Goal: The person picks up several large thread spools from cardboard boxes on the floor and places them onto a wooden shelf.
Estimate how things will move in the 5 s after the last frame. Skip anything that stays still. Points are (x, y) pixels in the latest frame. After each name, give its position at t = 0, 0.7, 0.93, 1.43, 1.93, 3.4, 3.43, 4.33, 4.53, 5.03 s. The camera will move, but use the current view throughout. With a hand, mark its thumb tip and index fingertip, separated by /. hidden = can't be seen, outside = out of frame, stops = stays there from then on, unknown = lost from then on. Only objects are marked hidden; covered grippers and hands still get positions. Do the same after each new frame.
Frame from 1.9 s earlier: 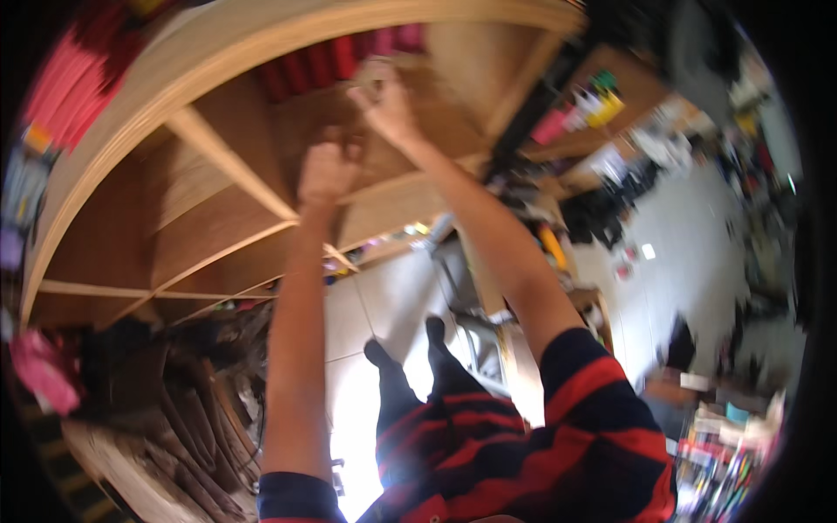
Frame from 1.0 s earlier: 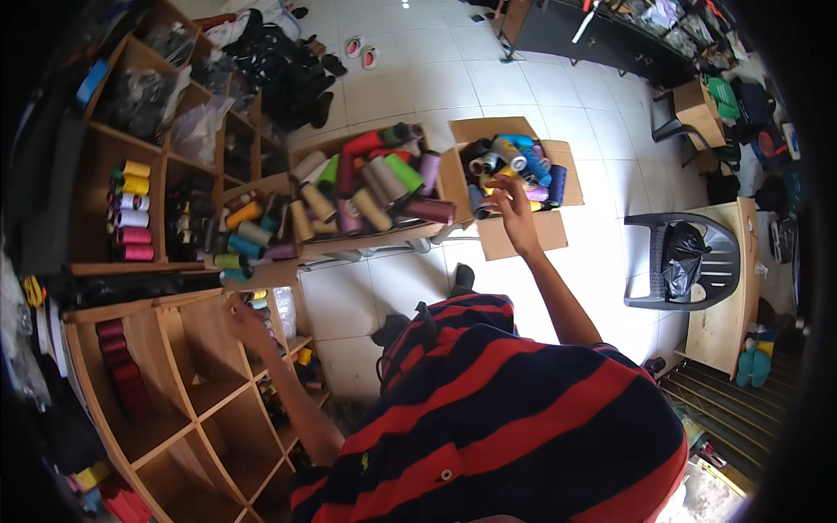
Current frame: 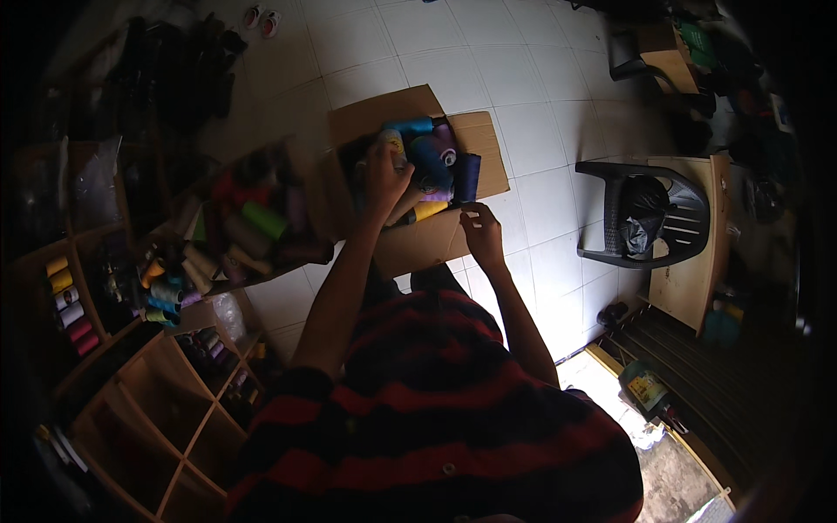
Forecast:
blue thread spool: (429, 163) (460, 178) (458, 196) (463, 184) (448, 234) (453, 190) stops
turquoise thread spool: (411, 127) (411, 127) (411, 127) (411, 127) (411, 127) (401, 131) (403, 132) (420, 194) stops
grey spool with yellow label: (392, 146) (354, 187) (354, 178) (354, 187) stops
dark red thread spool: hidden hidden hidden hidden hidden (371, 221) (371, 221) (383, 199) (416, 206) hidden
left hand: (409, 164)/(395, 146) (359, 207)/(345, 192) (375, 200)/(363, 179) (387, 199)/(385, 179) (387, 173)/(386, 166) (361, 188)/(360, 186) (363, 188)/(361, 185) (397, 195)/(382, 175) (416, 208)/(409, 178) (429, 213)/(420, 186)
right hand: (463, 216)/(468, 205) (470, 197)/(474, 191) (471, 203)/(473, 195) (468, 166)/(471, 170) (420, 220)/(405, 189) (423, 133)/(416, 115) (423, 135)/(417, 116) (414, 143)/(398, 141) stops

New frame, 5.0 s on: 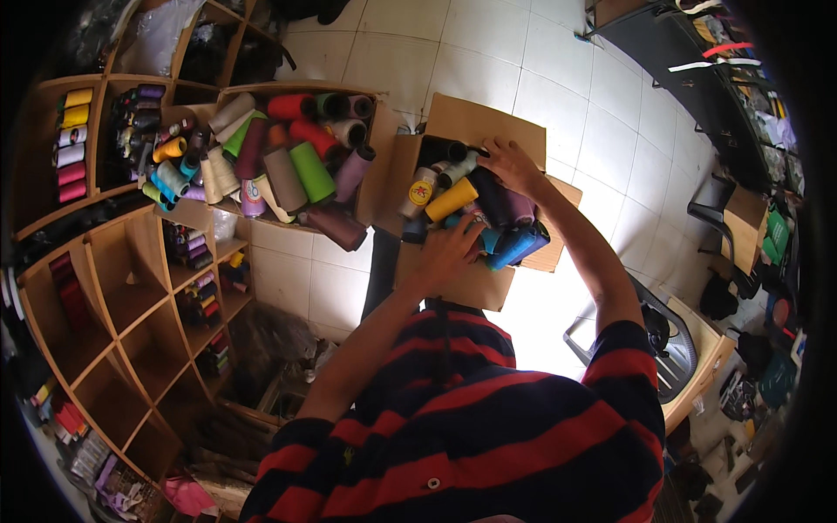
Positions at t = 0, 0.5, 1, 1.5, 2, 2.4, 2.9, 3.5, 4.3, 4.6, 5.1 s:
large red thread spool: hidden (504, 169) (587, 173) (578, 228) (526, 226) (426, 236) (316, 290) (284, 356) (224, 313) (228, 294) (234, 259)
left hand: (474, 255)/(482, 226) (470, 260)/(476, 235) (464, 261)/(470, 230) (458, 241)/(465, 205) (468, 235)/(464, 202) (395, 232)/(397, 211) (330, 311)/(314, 263) (282, 367)/(275, 330) (221, 314)/(219, 292) (228, 291)/(222, 272) (237, 253)/(232, 237)
right hand: (495, 176)/(483, 162) (509, 179)/(510, 162) (607, 198)/(590, 182) (592, 246)/(565, 217) (553, 242)/(506, 229) (439, 258)/(444, 210) (346, 285)/(345, 274) (256, 333)/(256, 322) (262, 274)/(271, 266) (313, 126)/(320, 120) (357, 161)/(349, 132)

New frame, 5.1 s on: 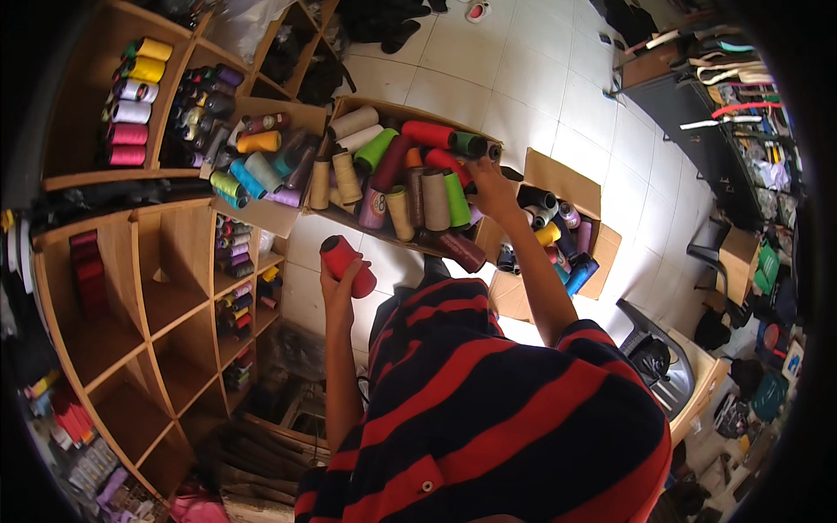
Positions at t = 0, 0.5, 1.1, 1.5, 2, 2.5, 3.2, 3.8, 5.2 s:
large red thread spool: (348, 267) (369, 215) (342, 205) (320, 205) (314, 198) (304, 181) (338, 220) (350, 219) (211, 339)
tapered red thread spool: (447, 165) (474, 158) (472, 169) (478, 176) (484, 180) (468, 171) (451, 159) (449, 154) (251, 262)
slim red thread spool: (428, 133) (428, 133) (428, 133) (428, 133) (428, 133) (428, 133) (428, 133) (428, 133) (229, 296)
left hand: (358, 261)/(343, 245) (383, 214)/(374, 192) (353, 210)/(356, 184) (330, 207)/(333, 188) (321, 199)/(326, 178) (310, 179)/(311, 161) (338, 209)/(338, 196) (353, 208)/(350, 196) (191, 346)/(208, 312)
right hand: (470, 194)/(467, 168) (490, 164)/(499, 150) (464, 135)/(461, 149) (474, 140)/(466, 161) (484, 150)/(473, 171) (446, 148)/(446, 151) (424, 132)/(422, 143) (433, 120)/(425, 127) (231, 225)/(232, 208)

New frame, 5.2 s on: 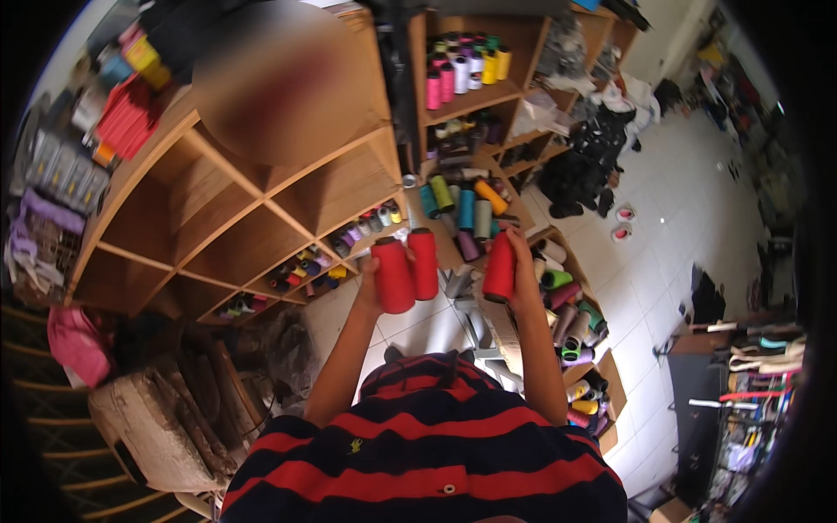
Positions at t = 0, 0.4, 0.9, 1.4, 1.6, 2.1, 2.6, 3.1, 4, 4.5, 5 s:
large red thread spool: (392, 275) (234, 276) (230, 224) (264, 193) (265, 190) (261, 156) (269, 146) (272, 163) (277, 161) (284, 143) (318, 71)
tapered red thread spool: (500, 267) (357, 257) (302, 120) (299, 88) (300, 91) (291, 87) stops
slim red thread spool: (422, 264) (284, 245) (274, 207) (291, 186) (291, 184) (291, 150) (325, 87) (316, 78) (316, 78) (306, 81) (306, 81)
left hand: (370, 258)/(412, 257) (235, 264)/(271, 236) (236, 234)/(267, 203) (254, 223)/(286, 192) (256, 221)/(288, 191) (252, 178)/(280, 157) (263, 170)/(289, 156) (266, 188)/(292, 170) (274, 186)/(299, 169) (283, 160)/(299, 151) (322, 116)/(314, 109)
right hand: (505, 234)/(499, 224) (365, 216)/(342, 233) (299, 117)/(306, 100) (293, 86)/(299, 68) (291, 86)/(299, 70) (306, 154)/(311, 151) (323, 104)/(335, 91) (316, 92)/(325, 78) (316, 91)/(324, 78) (311, 115)/(317, 106) (328, 89)/(341, 75)

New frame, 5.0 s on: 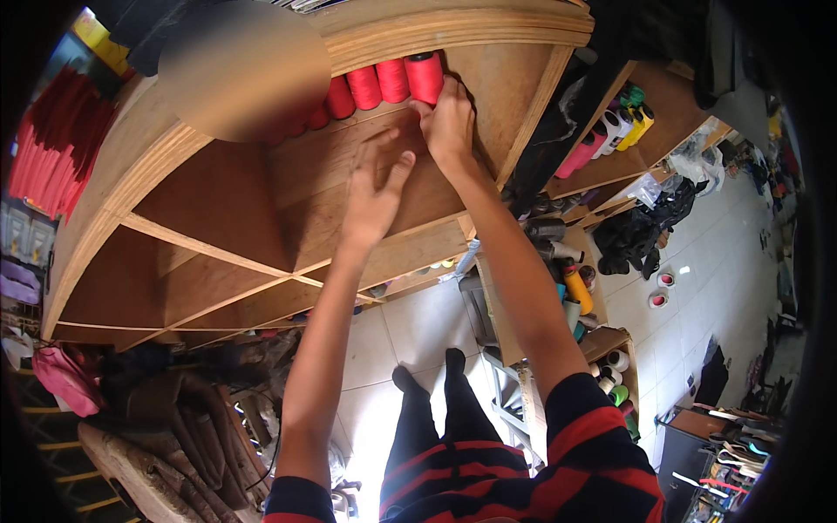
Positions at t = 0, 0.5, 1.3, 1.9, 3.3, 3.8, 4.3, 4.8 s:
left hand: (410, 157)/(395, 135) (415, 186)/(410, 177) (418, 183)/(415, 179) (419, 173)/(414, 168) (418, 430)/(433, 437) outside unknown
right hand: (415, 100)/(442, 83) (423, 107)/(442, 94) (426, 94)/(438, 92) (435, 98)/(439, 95) (544, 425)/(529, 411) (627, 505)/(616, 492) (611, 497)/(602, 488) (608, 474)/(601, 464)

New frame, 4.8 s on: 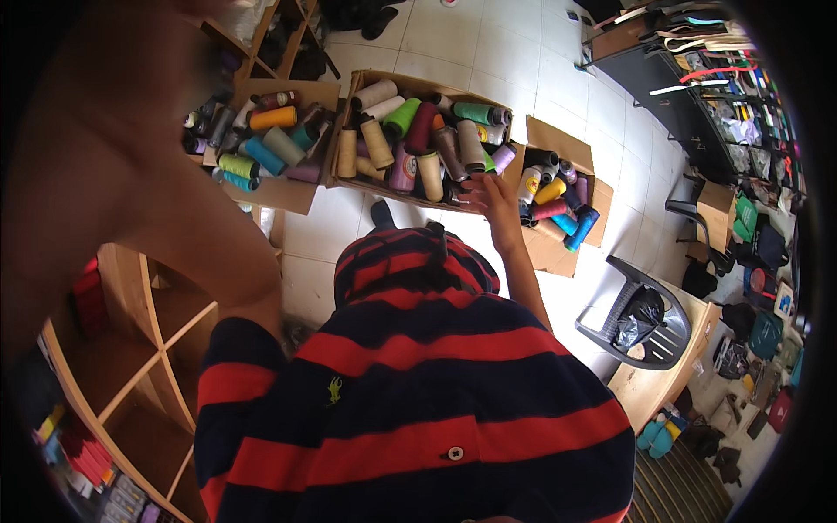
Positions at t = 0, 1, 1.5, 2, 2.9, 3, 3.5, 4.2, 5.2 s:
dark red thread spool: (549, 209) (549, 209) (546, 209) (536, 241) (559, 225) (562, 222) (573, 214) stops
maroon thread spool: (420, 128) (412, 133) (399, 142) (414, 162) (423, 134) stops
right hand: (487, 177)/(472, 177) (522, 232)/(529, 218) (541, 210)/(551, 195) (543, 220)/(538, 215) (552, 204)/(555, 191) (551, 208)/(555, 193) (538, 204)/(544, 188) (470, 184)/(490, 161) (500, 161)/(509, 160)

